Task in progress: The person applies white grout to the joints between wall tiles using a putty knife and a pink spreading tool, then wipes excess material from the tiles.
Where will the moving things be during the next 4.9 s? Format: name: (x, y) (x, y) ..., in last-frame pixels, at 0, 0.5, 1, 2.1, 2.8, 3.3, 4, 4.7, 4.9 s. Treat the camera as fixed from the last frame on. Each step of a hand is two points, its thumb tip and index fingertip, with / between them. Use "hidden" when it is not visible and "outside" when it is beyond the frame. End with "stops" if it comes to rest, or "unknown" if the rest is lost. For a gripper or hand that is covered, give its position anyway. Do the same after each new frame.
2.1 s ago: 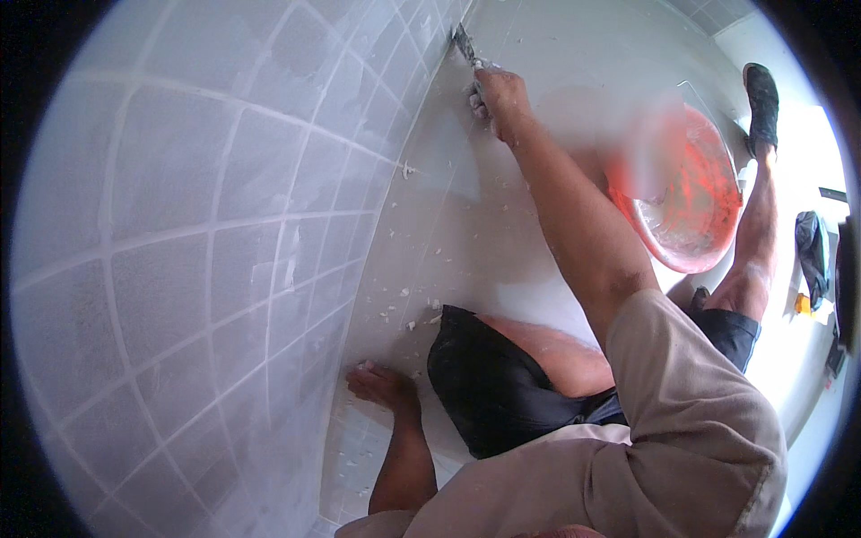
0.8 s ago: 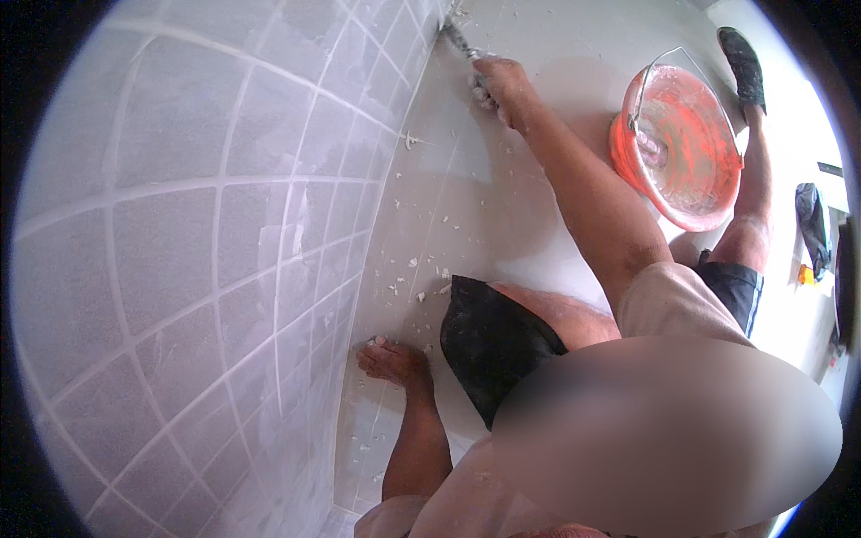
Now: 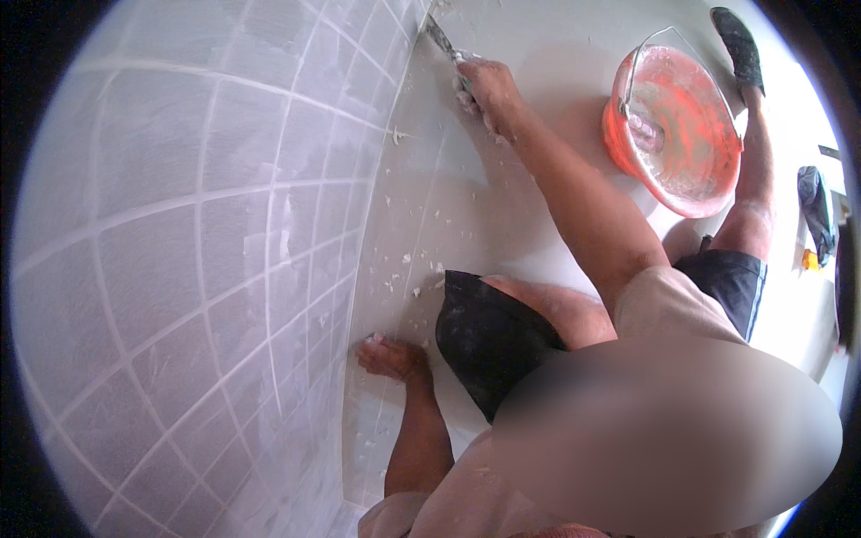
grout-covered metal putty knife: (453, 55) (446, 87) (435, 97) outside outside outside outside stops
left hand: (379, 337)/(371, 345) (381, 332)/(376, 340) (381, 332)/(367, 337) (397, 332)/(376, 338) (386, 356)/(370, 358) (387, 354)/(369, 355) (381, 360)/(363, 360) (383, 358)/(365, 361) (375, 363)/(363, 365)
right hand: (452, 71)/(453, 86) (448, 112)/(450, 126) (441, 117)/(442, 131) outside outside outside outside stops

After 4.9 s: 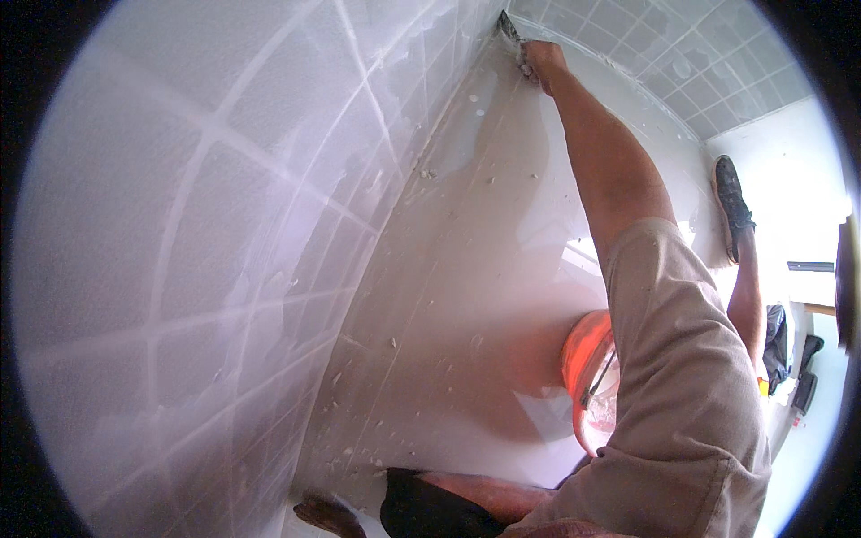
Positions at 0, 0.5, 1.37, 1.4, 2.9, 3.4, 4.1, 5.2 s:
grout-covered metal putty knife: (519, 43) (507, 66) (450, 142) (470, 126) (540, 473) (554, 440) (492, 464) (819, 279)
left hand: (312, 495)/(300, 496) (315, 477)/(311, 478) (326, 472)/(317, 471) (329, 469)/(318, 468) (385, 438)/(384, 433) (359, 495)/(344, 492) outside (368, 520)/(349, 514)
right hand: (516, 49)/(519, 59) (510, 76)/(506, 80) (470, 153)/(472, 152) (474, 152)/(477, 151) (573, 493)/(555, 480) (573, 462)/(567, 436) (533, 493)/(526, 456) (823, 312)/(821, 269)

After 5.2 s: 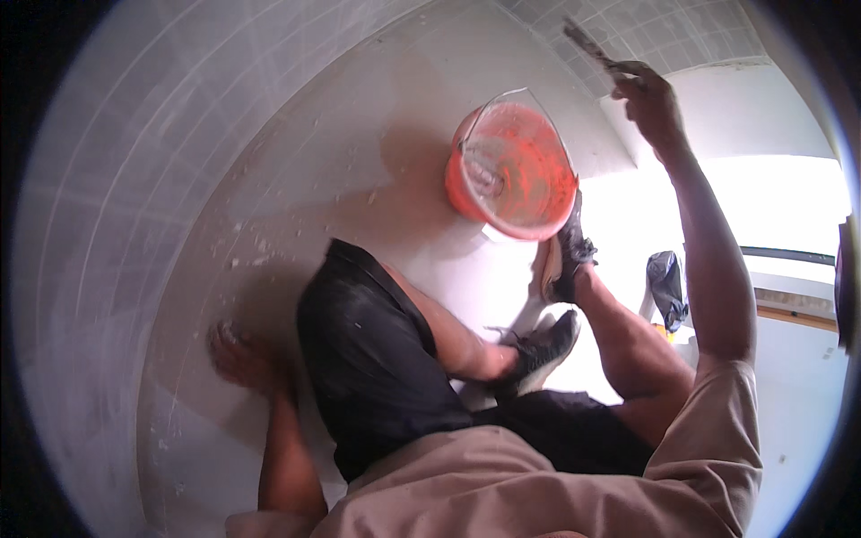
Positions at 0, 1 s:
grout-covered metal putty knife: (607, 63) (520, 43)
left hand: (242, 333)/(225, 325) (227, 273)/(210, 266)
right hand: (618, 76)/(614, 66) (520, 48)/(518, 56)

